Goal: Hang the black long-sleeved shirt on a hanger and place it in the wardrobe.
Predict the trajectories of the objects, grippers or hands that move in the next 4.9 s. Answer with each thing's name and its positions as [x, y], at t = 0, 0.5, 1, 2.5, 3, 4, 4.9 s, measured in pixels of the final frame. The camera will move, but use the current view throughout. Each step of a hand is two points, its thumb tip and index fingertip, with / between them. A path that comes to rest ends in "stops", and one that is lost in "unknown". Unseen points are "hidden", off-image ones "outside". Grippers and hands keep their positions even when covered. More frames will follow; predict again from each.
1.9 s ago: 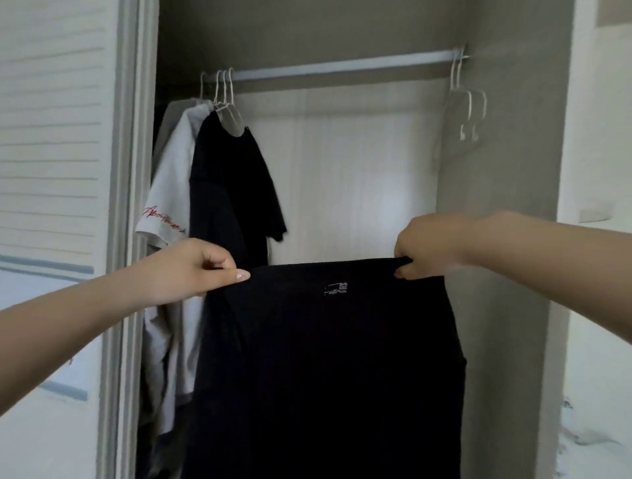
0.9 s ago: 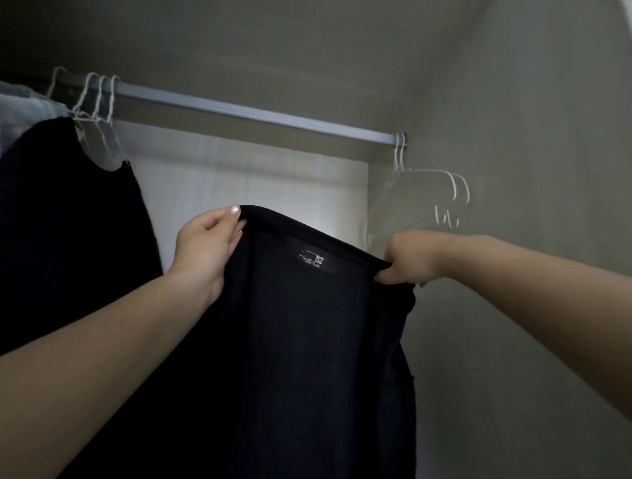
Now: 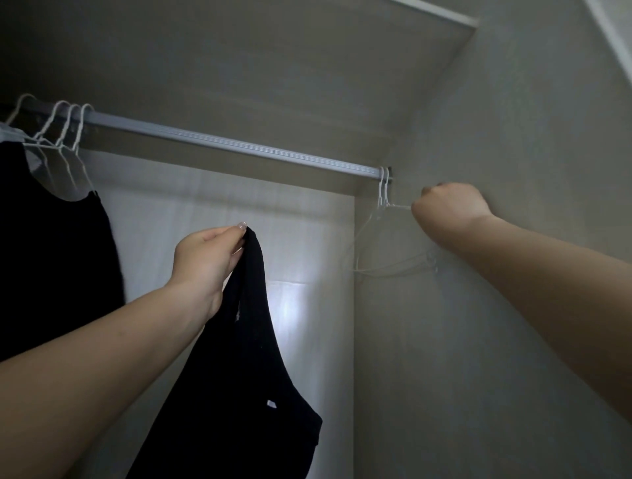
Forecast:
black long-sleeved shirt: [237, 390] [212, 412] outside outside outside outside outside
white wire hanger: [390, 237] [368, 208] [272, 297] [250, 355] [251, 344] [188, 374] [175, 425]
left hand: [244, 220]/[249, 229] [234, 240]/[232, 238] [167, 299]/[183, 287] [164, 369]/[194, 353] [210, 310]/[207, 325] [133, 332]/[125, 351] [157, 398]/[123, 422]
right hand: [433, 205]/[426, 207] [410, 187]/[404, 183] [357, 258]/[350, 249] [336, 298]/[336, 289] [253, 440]/[231, 398] outside [288, 470]/[309, 463]

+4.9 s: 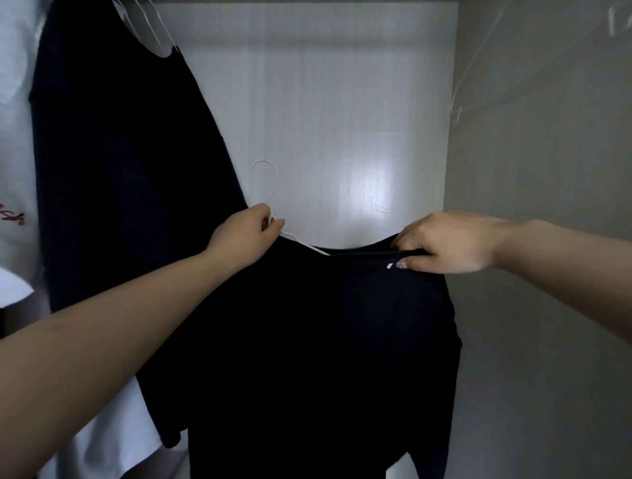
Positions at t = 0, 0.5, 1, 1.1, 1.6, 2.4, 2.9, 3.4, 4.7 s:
black long-sleeved shirt: [321, 360] [333, 369] [352, 355] [349, 352] [344, 343] [242, 225] [159, 129] [138, 127] [189, 221]
white wire hanger: [296, 242] [330, 227] [346, 215] [350, 212] [334, 195] [234, 54] outside outside outside
left hand: [281, 217]/[263, 231] [296, 218]/[292, 210] [283, 212]/[259, 233] [285, 207]/[259, 227] [276, 189]/[265, 213] [227, 67]/[244, 74] outside outside outside
right hand: [395, 262]/[411, 261] [398, 245]/[400, 243] [409, 249]/[422, 241] [406, 246]/[413, 223] [401, 214]/[382, 210] [209, 57]/[219, 73] outside outside outside

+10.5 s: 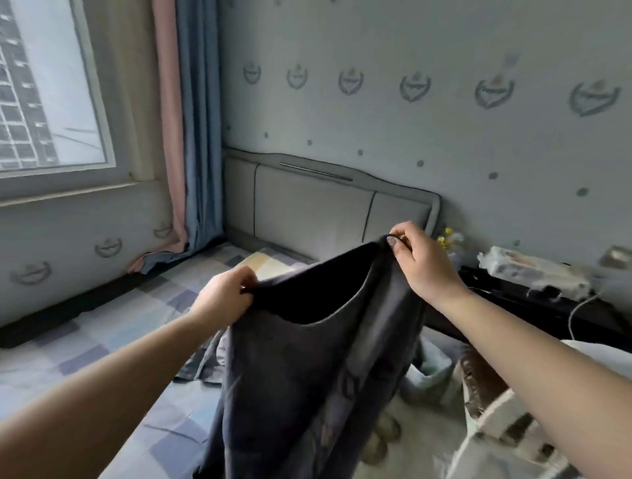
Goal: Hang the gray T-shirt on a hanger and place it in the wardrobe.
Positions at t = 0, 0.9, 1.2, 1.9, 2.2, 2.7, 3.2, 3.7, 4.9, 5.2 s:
dark gray printed T-shirt: [311, 375] outside outside outside outside hidden hidden hidden outside outside
left hand: [244, 297]/[253, 287] outside outside outside outside outside unknown
right hand: [389, 238]/[389, 238] outside outside unknown

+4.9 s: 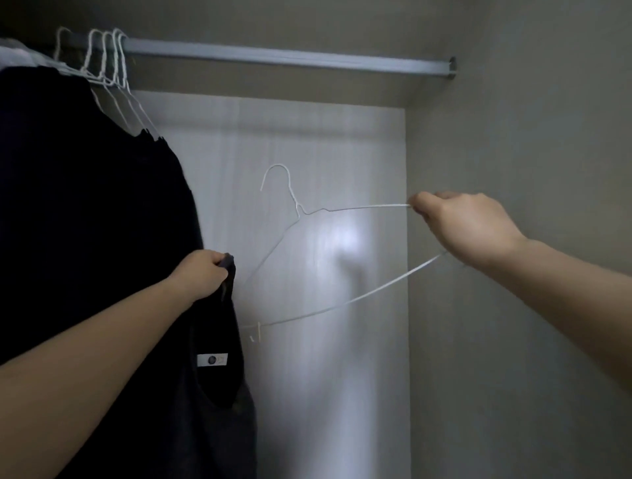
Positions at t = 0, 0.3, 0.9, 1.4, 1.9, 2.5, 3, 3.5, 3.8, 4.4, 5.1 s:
white wire hanger: [331, 257] [320, 274] [297, 306] [311, 316] [249, 329] [271, 331] [307, 315] [295, 284] [280, 258] [163, 90] [79, 57]
dark gray printed T-shirt: [212, 405] [173, 456] [209, 465] outside outside outside [307, 476] [312, 439] [293, 409] [157, 261] [99, 223]
left hand: [219, 270]/[227, 277] [213, 310]/[224, 318] [243, 293]/[251, 296] [280, 263]/[258, 282] [223, 277]/[219, 290] [272, 294]/[256, 312] [244, 302]/[227, 318] [255, 275]/[249, 288] [266, 249]/[271, 256] [114, 100]/[142, 125] [47, 37]/[83, 79]
right hand: [428, 212]/[413, 200] [419, 230]/[403, 221] [380, 255]/[363, 248] [291, 401]/[285, 390] [320, 440]/[360, 455] [322, 368]/[333, 374] [376, 364]/[385, 363] [371, 332]/[348, 315] [286, 266]/[291, 274] [117, 112]/[118, 103] [68, 68]/[73, 80]

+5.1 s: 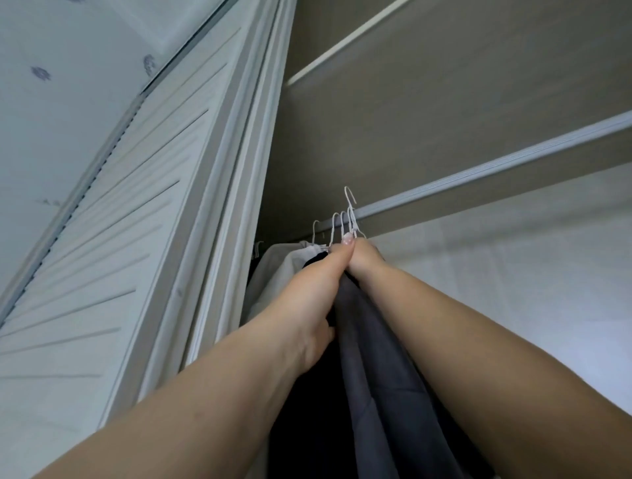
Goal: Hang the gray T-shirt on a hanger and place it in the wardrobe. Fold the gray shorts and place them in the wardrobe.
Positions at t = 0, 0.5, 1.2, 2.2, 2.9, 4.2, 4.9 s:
white wire hanger: [354, 237] [370, 254] [434, 265] hidden hidden hidden hidden
dark gray printed T-shirt: [390, 395] [369, 399] outside hidden hidden hidden hidden
left hand: [355, 233]/[370, 255] [340, 238]/[358, 259] outside/[312, 394] unknown
right hand: [334, 248]/[334, 254] [328, 245]/[326, 257] [357, 394]/[354, 355] unknown

